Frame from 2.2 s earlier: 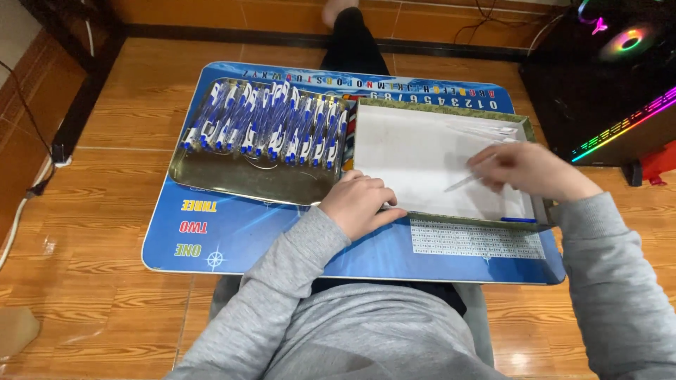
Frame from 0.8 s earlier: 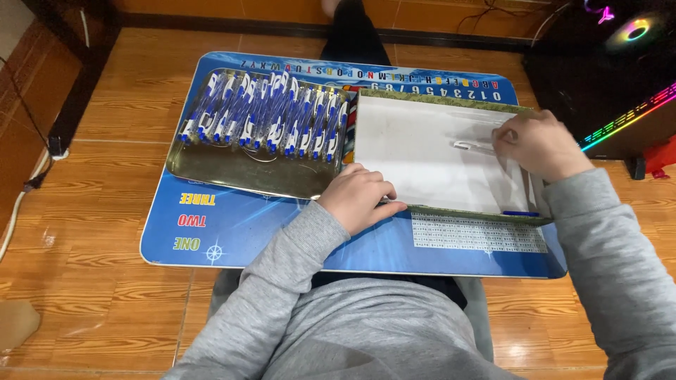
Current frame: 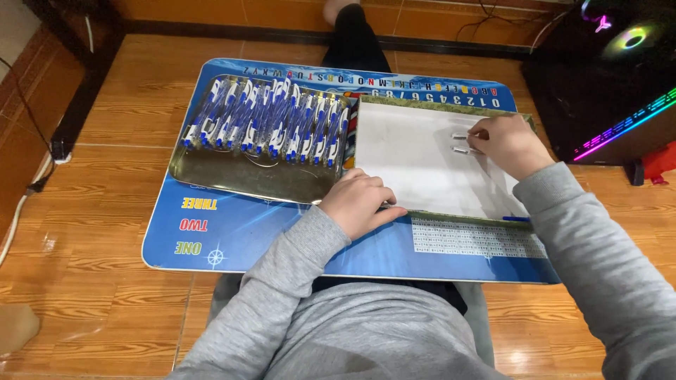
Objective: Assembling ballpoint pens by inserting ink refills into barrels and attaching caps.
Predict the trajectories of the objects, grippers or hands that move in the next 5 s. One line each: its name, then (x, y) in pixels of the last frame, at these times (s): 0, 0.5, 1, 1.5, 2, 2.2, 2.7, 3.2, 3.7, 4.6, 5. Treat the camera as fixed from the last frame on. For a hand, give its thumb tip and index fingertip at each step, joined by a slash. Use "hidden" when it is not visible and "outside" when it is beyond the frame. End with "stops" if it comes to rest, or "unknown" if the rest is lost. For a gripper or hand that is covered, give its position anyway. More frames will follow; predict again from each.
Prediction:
clear pen barrel with white clip: (472, 152) (478, 153) (475, 167) (477, 131) (489, 131) stops
clear pen barrel with white clip: (477, 137) (487, 126) stops
blue ink refill: hidden hidden hidden (396, 205) (396, 205) (391, 204) (423, 93) (411, 134) (419, 143) (483, 132) (563, 129)
clear pen barrel with white clip: hidden hidden hidden hidden hidden (293, 119) (337, 109) (372, 111) (375, 113) (421, 145) (403, 136)
blue pen plunger cap: hidden hidden hidden hidden hidden hidden (311, 68) (343, 78) (376, 97) (447, 129) (518, 148)
left hand: (400, 213)/(391, 204) (400, 213)/(392, 204) (405, 211)/(390, 206) (403, 199)/(396, 195) (315, 149)/(309, 134) (306, 149)/(303, 125) (331, 96)/(322, 67) (362, 98)/(354, 70) (381, 116)/(381, 86) (434, 156)/(432, 134) (413, 141)/(418, 128)
right hand: (471, 141)/(474, 137) (472, 154)/(469, 149) (469, 174)/(467, 172) (478, 139)/(479, 136) (411, 205)/(407, 203) (412, 205)/(408, 207) (436, 138)/(428, 100) (420, 142)/(404, 131) (425, 149)/(406, 137) (460, 123)/(445, 121) (522, 139)/(519, 133)

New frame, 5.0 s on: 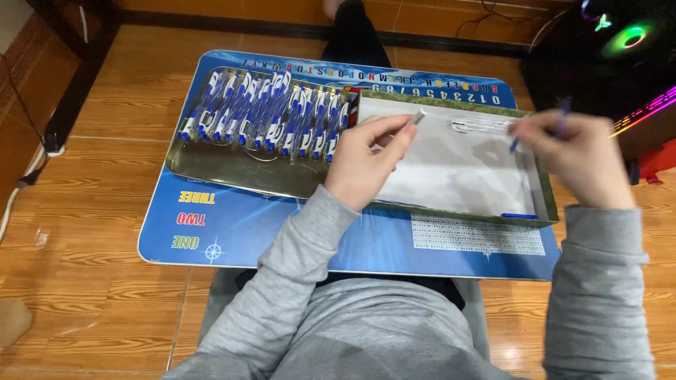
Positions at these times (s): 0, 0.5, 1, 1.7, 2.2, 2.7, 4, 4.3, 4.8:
blue ink refill: (562, 121) (524, 188) (482, 155) (488, 139) (642, 30) (580, 120) (504, 138) (503, 135) (514, 123)
clear pen barrel with white clip: (401, 129) (397, 122) (409, 134) (489, 109) hidden (546, 111) (486, 134) (485, 134) (484, 129)
blue pen plunger cap: (517, 141) (512, 211) hidden hidden hidden hidden hidden hidden hidden
blue ink refill: hidden hidden hidden hidden (427, 122) (394, 99) (383, 111) (391, 113) (392, 118)
left hand: (411, 134)/(416, 121) (399, 127)/(402, 113) (376, 110)/(376, 95) (397, 131)/(395, 125) (403, 143)/(417, 136) (377, 127)/(390, 116) (372, 130)/(383, 118) (375, 133)/(386, 123) (378, 134)/(379, 126)
right hand: (520, 132)/(518, 127) (498, 207)/(508, 206) (455, 145)/(423, 136) (444, 135)/(429, 109) (591, 4)/(569, 6) (546, 126)/(544, 121) (497, 138)/(502, 133) (495, 137)/(500, 134) (501, 126)/(502, 119)

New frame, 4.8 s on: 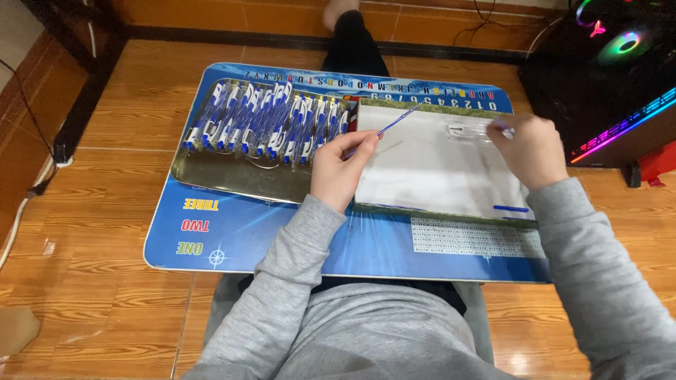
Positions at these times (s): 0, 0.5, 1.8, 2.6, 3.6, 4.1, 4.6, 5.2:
blue ink refill: (505, 130) (431, 90) (480, 83) (519, 79) outside hidden hidden (434, 101)
blue ink refill: (387, 128) (368, 118) (405, 198) (392, 211) hidden hidden hidden hidden
clear pen barrel with white clip: hidden hidden hidden hidden (312, 115) (357, 66) (359, 89) (387, 142)
blue pen plunger cap: hidden hidden hidden hidden (342, 146) (374, 11) (354, 29) (410, 103)
left hand: (373, 143)/(375, 135) (365, 139)/(361, 133) (391, 197)/(394, 195) (387, 183)/(377, 183) (293, 83)/(284, 73) (339, 104)/(335, 88) (363, 119)/(359, 80) (400, 129)/(399, 122)
right hand: (494, 133)/(495, 126) (393, 76)/(389, 79) (462, 85)/(448, 85) (506, 82)/(486, 94) outside/(502, 15) unknown

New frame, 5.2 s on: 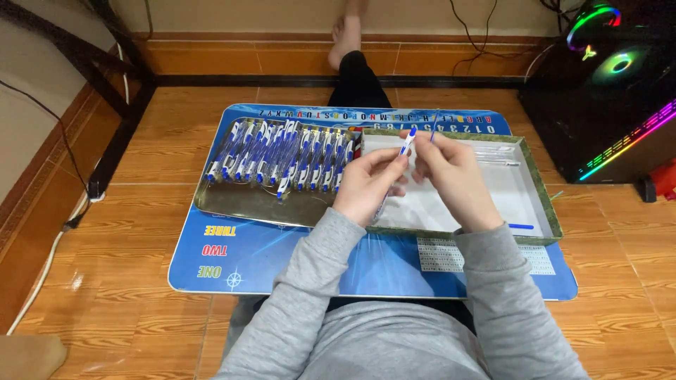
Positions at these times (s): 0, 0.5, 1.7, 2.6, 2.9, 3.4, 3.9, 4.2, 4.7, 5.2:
blue ink refill: (433, 132) (441, 159) (444, 161) (520, 187) (522, 209) (518, 210) (513, 200) (481, 185) (525, 108) (520, 135)
clear pen barrel with white clip: (394, 169) (389, 166) (386, 165) (388, 163) (391, 164) (389, 165) (396, 192) (433, 174) (480, 103) (497, 130)
blue pen plunger cap: (412, 134) (404, 128) (404, 140) (507, 205) (511, 233) stops
blue ink refill: hidden hidden hidden hidden hidden hidden hidden hidden (427, 167) (410, 157)
left hand: (405, 157)/(405, 150) (388, 149)/(391, 149) (401, 163)/(390, 152) (396, 166)/(398, 158) (397, 168)/(400, 161) (396, 168)/(398, 161) (392, 163)/(401, 153) (397, 168)/(400, 155) (414, 182)/(425, 178) (400, 175)/(412, 172)
right hand: (418, 135)/(405, 141) (431, 153)/(410, 152) (444, 147)/(427, 135) (498, 197)/(497, 189) (512, 229)/(510, 224) (505, 235)/(512, 229) (482, 214)/(475, 213) (447, 203)/(429, 179) (477, 116)/(469, 112) (509, 135)/(502, 130)

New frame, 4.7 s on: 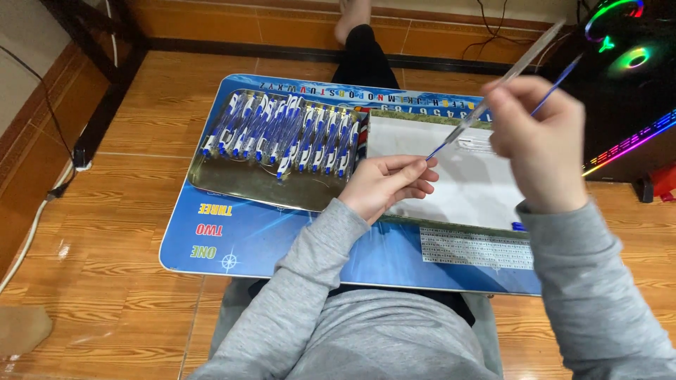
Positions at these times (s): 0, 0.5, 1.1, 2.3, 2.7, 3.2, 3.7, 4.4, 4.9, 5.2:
blue ink refill: (551, 92) (534, 123) (584, 134) (501, 149) (484, 132) (433, 121) (399, 114) (410, 116) (432, 179) (421, 195)
clear pen barrel with white clip: (502, 84) (509, 117) (541, 126) (483, 156) (489, 157) (498, 157) stops
blue ink refill: (435, 152) (417, 141) (414, 126) (411, 122) (424, 136) (413, 131) (412, 134) (381, 123) (405, 198) (405, 214)
left hand: (422, 166)/(432, 163) (407, 159)/(418, 156) (398, 154)/(409, 149) (397, 152)/(408, 145) (406, 158)/(416, 154) (400, 152)/(408, 151) (400, 154)/(408, 152) (384, 143)/(393, 142) (356, 134)/(355, 122) (363, 141)/(365, 128)
right hand: (497, 98)/(489, 93) (522, 123)/(514, 117) (550, 137)/(550, 132) (496, 159)/(504, 151) (457, 132)/(439, 114) (392, 117)/(391, 122) (375, 121)/(377, 133) (388, 121)/(374, 119) (413, 200)/(415, 194) (408, 217)/(409, 213)

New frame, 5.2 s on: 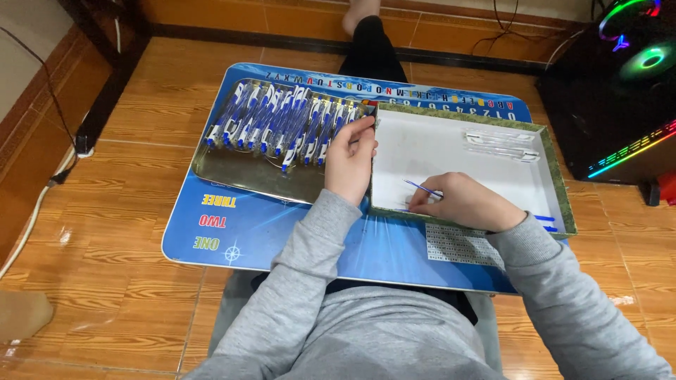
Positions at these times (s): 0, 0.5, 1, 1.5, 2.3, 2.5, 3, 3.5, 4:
blue ink refill: (428, 191) (417, 192) (430, 169) (458, 150) (470, 134) (459, 137) (477, 123) (506, 115) (589, 93)
clear pen barrel with white clip: hidden hidden hidden (312, 132) (423, 143) (420, 138) (426, 136) (411, 139) (435, 149)
blue pen plunger cap: hidden hidden hidden hidden (390, 103) (388, 101) (409, 99) (434, 99) (508, 111)
left hand: (371, 134)/(373, 121) (328, 143)/(325, 137) (323, 160)/(318, 150) (320, 160)/(311, 158) (395, 107)/(386, 108) (393, 104)/(382, 106) (420, 118)/(410, 101) (434, 131)/(421, 116) (445, 155)/(444, 146)
right hand: (414, 213)/(415, 209) (407, 213)/(404, 211) (415, 187)/(411, 187) (440, 158)/(430, 163) (452, 126)/(435, 116) (445, 131)/(423, 123) (465, 113)/(431, 121) (505, 105)/(469, 119) (550, 93)/(530, 97)

